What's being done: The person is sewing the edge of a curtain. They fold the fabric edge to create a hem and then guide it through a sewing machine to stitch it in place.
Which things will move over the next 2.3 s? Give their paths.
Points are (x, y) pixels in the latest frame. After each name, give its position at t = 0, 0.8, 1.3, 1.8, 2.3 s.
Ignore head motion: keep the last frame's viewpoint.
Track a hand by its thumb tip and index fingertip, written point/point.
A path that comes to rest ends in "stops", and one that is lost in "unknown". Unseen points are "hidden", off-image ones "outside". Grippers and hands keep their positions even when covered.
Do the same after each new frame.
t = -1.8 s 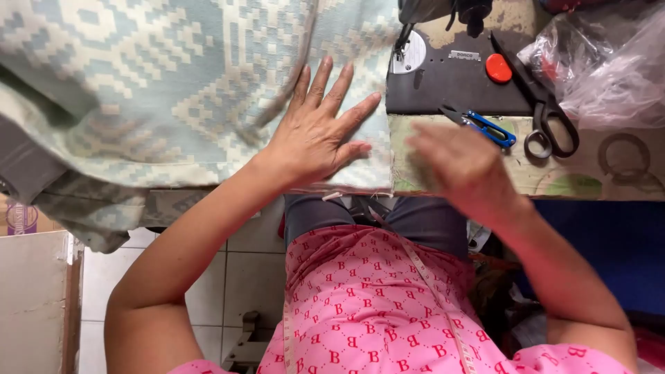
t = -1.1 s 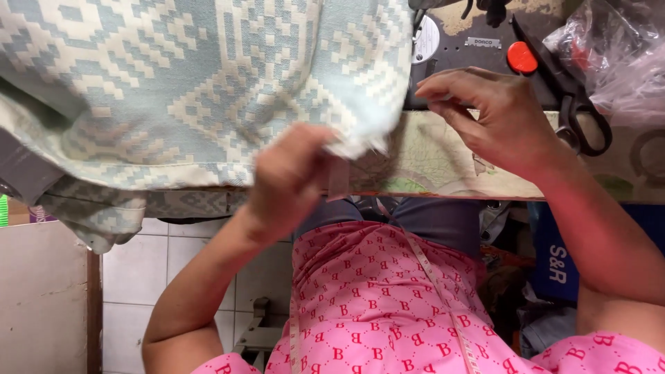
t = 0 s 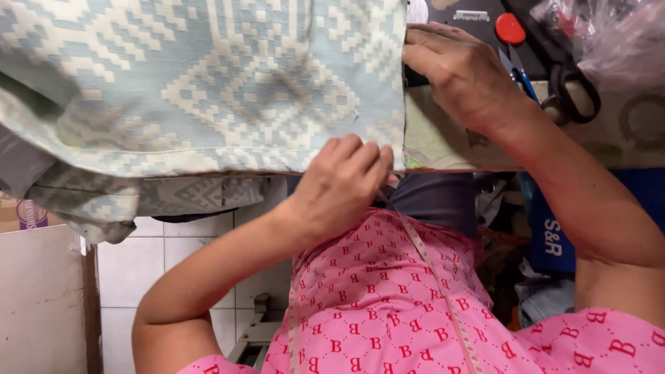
pale blue patterned curtain: (203, 88) (226, 109) (232, 113) (223, 105) (214, 75)
left hand: (395, 172)/(389, 149) (383, 157)/(377, 147) (368, 153)/(375, 158) (395, 104)/(418, 88) (399, 137)/(409, 81)
right hand: (431, 54)/(406, 60) (397, 161)/(400, 157) (407, 167)/(396, 160) (402, 170)/(399, 166) (410, 167)/(401, 158)

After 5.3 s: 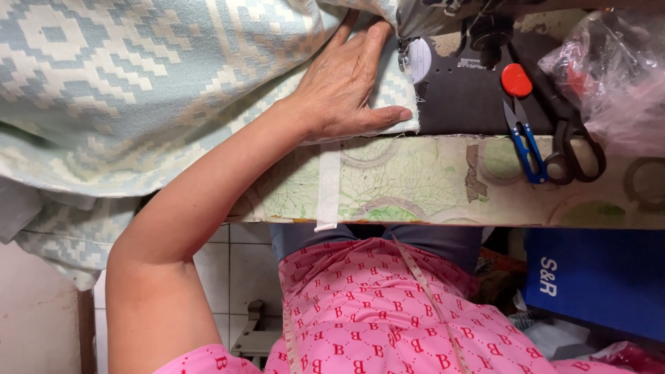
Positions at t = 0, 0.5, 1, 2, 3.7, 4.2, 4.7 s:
pale blue patterned curtain: (171, 83) (168, 80) (181, 85) (198, 104) (166, 125) (196, 114) (315, 106)
left hand: (411, 114)/(390, 38) (404, 113)/(386, 40) (404, 119)/(380, 59) (394, 115)/(392, 125) (389, 119)/(383, 124) (394, 123)/(398, 123) (413, 128)/(420, 126)

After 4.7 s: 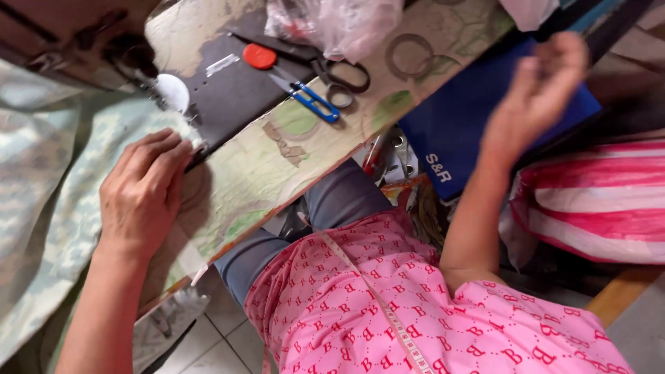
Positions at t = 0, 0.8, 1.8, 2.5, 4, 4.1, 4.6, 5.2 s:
pale blue patterned curtain: (57, 197) (47, 193) outside outside outside outside outside outside
left hand: (183, 152)/(188, 145) (183, 156)/(186, 150) (170, 159)/(169, 155) (154, 155)/(155, 153) (155, 151)/(157, 150) (151, 148)/(154, 150) (146, 141)/(150, 140) (145, 138)/(146, 131)
right hand: (538, 58)/(561, 39) (467, 75)/(491, 44) (372, 74)/(371, 56) (182, 139)/(177, 143) (190, 132)/(169, 140) (191, 130)/(168, 138) (187, 123)/(161, 131) (192, 117)/(158, 125)

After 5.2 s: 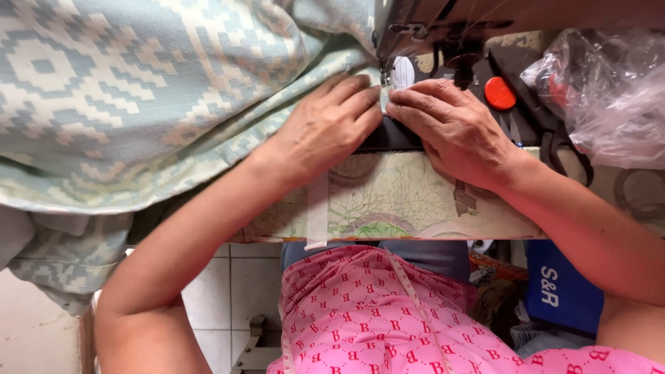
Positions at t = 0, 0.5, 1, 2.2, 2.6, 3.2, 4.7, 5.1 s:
pale blue patterned curtain: (156, 93) (120, 84) (118, 73) (103, 101) (108, 130) (142, 130) (180, 105) (186, 105)
blue thread snips: (515, 137) (515, 137) (515, 137) hidden hidden hidden (430, 89) (429, 97)
left hand: (373, 111)/(378, 106) (504, 52)/(513, 17) (485, 63)/(470, 87) (530, 1)/(511, 34) (492, 15)/(506, 13) (370, 115)/(365, 121) (374, 108)/(375, 106) (372, 105)/(375, 105)
right hand: (417, 116)/(389, 106) (426, 118)/(413, 121) (425, 119)/(400, 111) (426, 127)/(393, 117) (430, 125)/(388, 111) (423, 115)/(388, 113) (417, 102)/(409, 78) (413, 103)/(405, 87)

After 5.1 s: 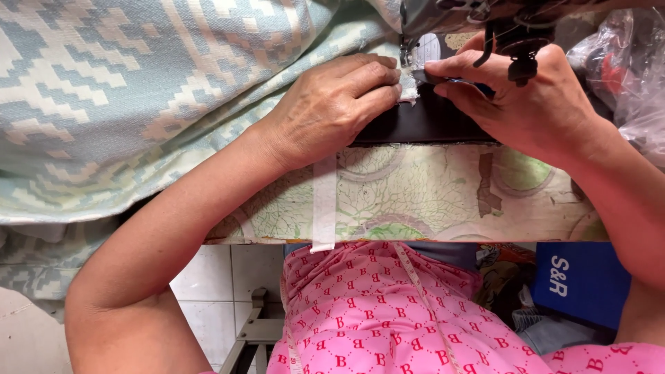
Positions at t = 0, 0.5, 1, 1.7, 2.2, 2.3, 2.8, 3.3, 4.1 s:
pale blue patterned curtain: (166, 93) (163, 92) (165, 90) (162, 94) (159, 92) (159, 92) (157, 90) (155, 91) (152, 84)
left hand: (393, 91)/(396, 91) (391, 86)/(395, 89) (394, 83)/(399, 83) (396, 78)/(391, 82) (393, 74)/(387, 82) (392, 76)/(390, 80) (393, 80)/(395, 83) (391, 71)/(388, 78) (390, 60)/(383, 72)
right hand: (438, 86)/(430, 67) (438, 82)/(432, 59) (450, 79)/(437, 60) (449, 72)/(436, 57) (446, 85)/(432, 70) (446, 83)/(430, 70) (446, 81)/(430, 70) (446, 70)/(430, 64) (448, 71)/(434, 60)

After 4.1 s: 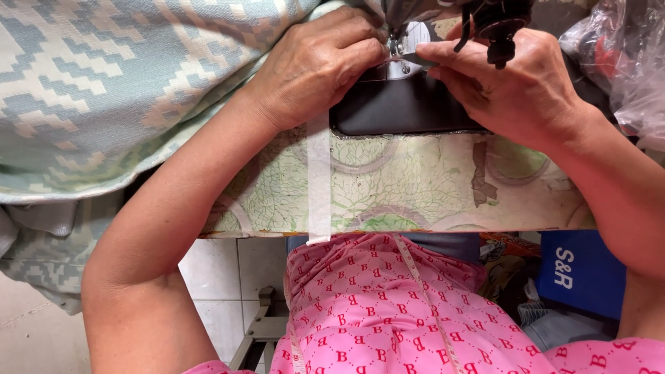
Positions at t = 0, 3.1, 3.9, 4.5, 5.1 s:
pale blue patterned curtain: (146, 78) (104, 75) (49, 107) (54, 260) (48, 268)
blue thread snips: (443, 64) (508, 65) (508, 65) (484, 68) (332, 251)
left hand: (378, 49)/(372, 61) (382, 31)/(365, 17) (241, 189)/(246, 190) (289, 274)/(286, 265) (290, 285)/(299, 276)

